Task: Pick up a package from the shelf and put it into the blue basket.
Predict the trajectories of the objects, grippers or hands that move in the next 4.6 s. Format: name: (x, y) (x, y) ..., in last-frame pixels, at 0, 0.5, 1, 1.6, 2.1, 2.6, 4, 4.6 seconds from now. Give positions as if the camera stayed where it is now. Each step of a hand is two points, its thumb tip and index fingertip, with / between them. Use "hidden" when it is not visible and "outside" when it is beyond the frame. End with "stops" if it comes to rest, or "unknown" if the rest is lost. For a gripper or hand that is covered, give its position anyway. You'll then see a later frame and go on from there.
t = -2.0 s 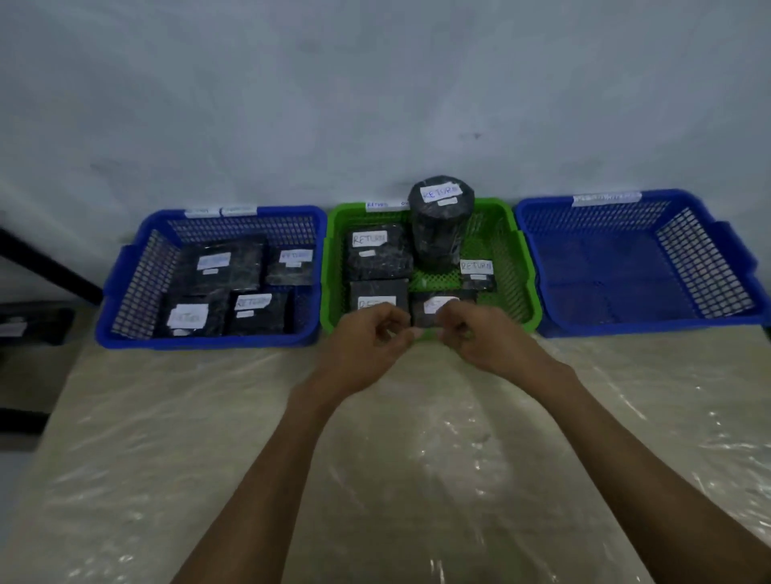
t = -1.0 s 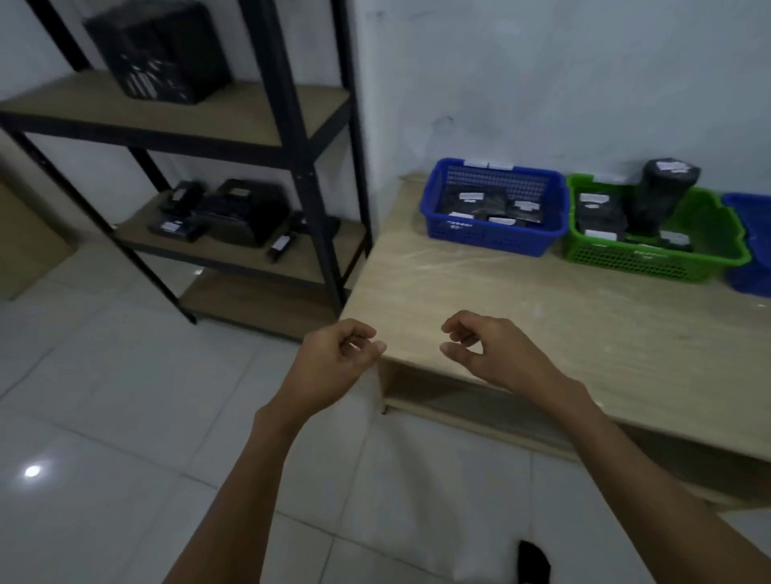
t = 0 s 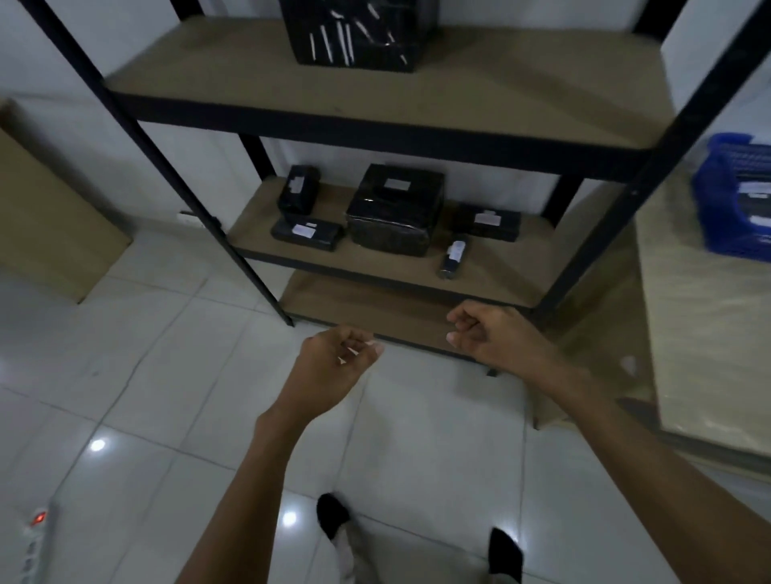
long flat black package with RETURN label: (307, 232) (307, 232) (307, 232) (306, 235) (307, 246) (316, 246) (307, 230) (303, 233)
left hand: (379, 345)/(373, 340) (267, 277)/(265, 278) (284, 248)/(277, 243) (291, 253)/(277, 238) (288, 254)/(277, 239) (286, 256)/(276, 239) (290, 262)/(279, 233) (290, 260)/(279, 233)
right hand: (445, 336)/(447, 320) (315, 275)/(323, 267) (310, 253)/(313, 245) (317, 250)/(318, 230) (293, 238)/(310, 231) (322, 248)/(300, 238) (311, 251)/(318, 219) (311, 253)/(311, 216)

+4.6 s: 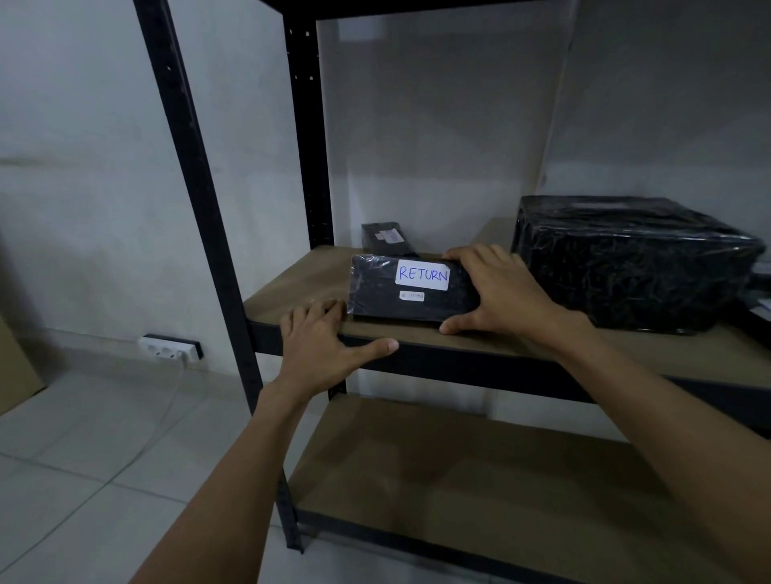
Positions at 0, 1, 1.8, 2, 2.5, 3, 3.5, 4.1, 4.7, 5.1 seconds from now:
long flat black package with RETURN label: (416, 289) (408, 302) (497, 283) outside hidden hidden hidden hidden hidden hidden
left hand: (392, 339)/(356, 298) (389, 340)/(348, 325) (380, 340)/(357, 346) (596, 108)/(511, 174) unknown
right hand: (438, 327)/(442, 249) (431, 325)/(432, 279) (534, 338)/(537, 280) unknown

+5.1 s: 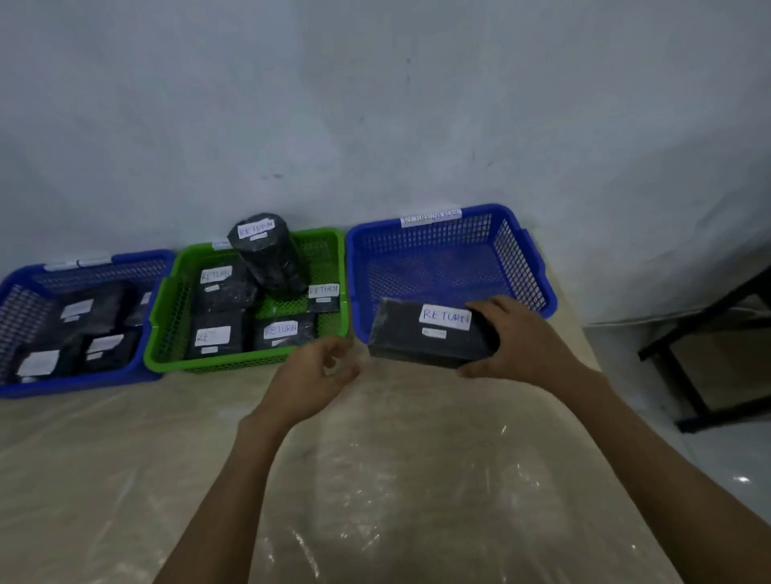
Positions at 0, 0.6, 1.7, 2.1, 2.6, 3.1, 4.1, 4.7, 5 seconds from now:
long flat black package with RETURN label: (435, 332) (404, 271) (409, 261) (409, 261) (409, 261) hidden hidden hidden hidden
left hand: (362, 362)/(355, 349) (364, 285)/(347, 268) (359, 299)/(343, 279) (271, 515)/(258, 483) outside unknown
right hand: (455, 373)/(464, 302) (427, 292)/(423, 244) (413, 280)/(413, 247) (358, 425)/(353, 387) outside outside outside outside outside

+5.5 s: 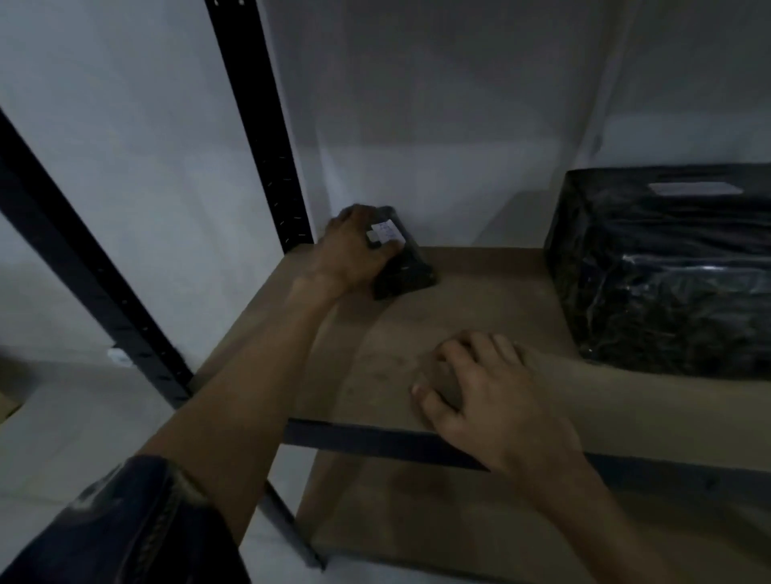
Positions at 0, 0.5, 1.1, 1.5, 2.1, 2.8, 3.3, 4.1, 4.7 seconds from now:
short black box package with RETURN label: (395, 253) (406, 282) (373, 294) (381, 292) (378, 287) (421, 248) hidden hidden hidden
left hand: (401, 241)/(387, 219) (396, 238)/(387, 213) (389, 294)/(342, 250) (358, 319)/(354, 270) (358, 329)/(339, 252) (406, 303)/(373, 222) unknown
right hand: (420, 381)/(434, 355) (416, 389)/(482, 283) (413, 387)/(473, 369) (416, 388)/(473, 362) (416, 387)/(469, 365) (525, 506)/(518, 437) unknown

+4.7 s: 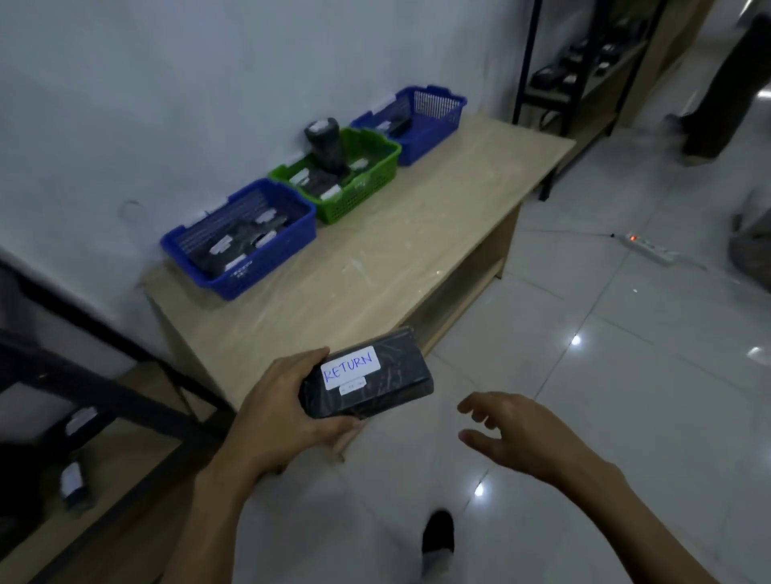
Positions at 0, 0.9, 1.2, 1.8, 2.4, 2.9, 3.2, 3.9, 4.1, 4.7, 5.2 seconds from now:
short black box package with RETURN label: (366, 377) (472, 156) (458, 123) (431, 104) (408, 132) (407, 135) (407, 134) (409, 132) (409, 132) (409, 132) hidden
left hand: (356, 428)/(327, 345) (483, 171)/(438, 159) (470, 132)/(432, 129) (440, 114)/(413, 113) (414, 144)/(391, 136) (411, 148)/(389, 139) (413, 147)/(389, 138) (443, 114)/(426, 115) (484, 122)/(466, 125) (547, 238)/(517, 246) (464, 400)/(429, 409)
right hand: (455, 431)/(452, 403) (526, 176)/(516, 174) (505, 144)/(497, 144) (467, 114)/(459, 117) (451, 139)/(445, 131) (451, 141)/(443, 130) (451, 141)/(443, 130) (472, 114)/(457, 102) (498, 119)/(485, 114) (542, 217)/(525, 215) (477, 339)/(455, 331)

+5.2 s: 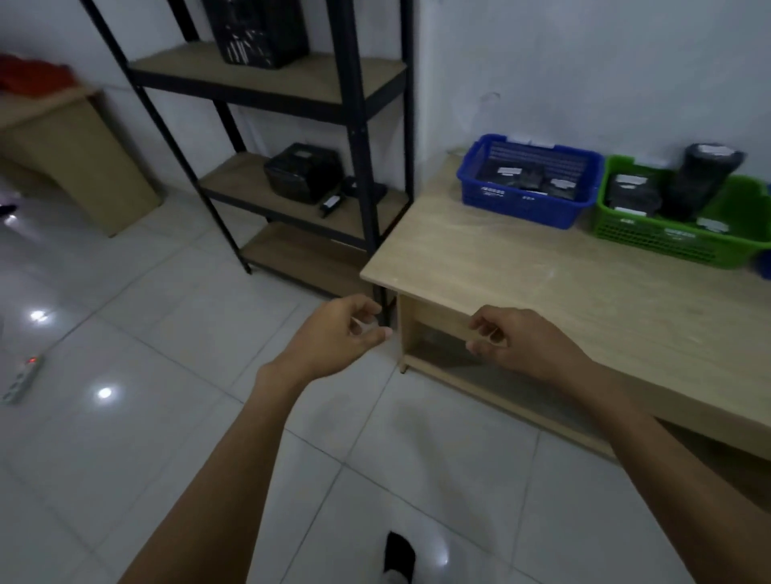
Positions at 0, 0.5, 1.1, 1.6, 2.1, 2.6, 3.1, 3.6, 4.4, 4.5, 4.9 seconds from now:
flat black plastic-wrapped package with RETURN label: (365, 189) (365, 189) (365, 189) (365, 189) (364, 187) (363, 195) (362, 205) (357, 207) (359, 207) (359, 206) (352, 202)
left hand: (391, 327)/(380, 310) (266, 248)/(267, 242) (270, 203)/(270, 204) (307, 219)/(311, 212) (321, 230)/(319, 214) stops
right hand: (464, 341)/(468, 326) (320, 253)/(327, 247) (294, 210)/(301, 209) (328, 211)/(332, 211) (360, 200)/(367, 186) (351, 192)/(367, 183) (353, 200)/(359, 195) (340, 204)/(353, 196) (345, 198)/(371, 202) (350, 195)/(369, 199) (347, 199)/(363, 198)

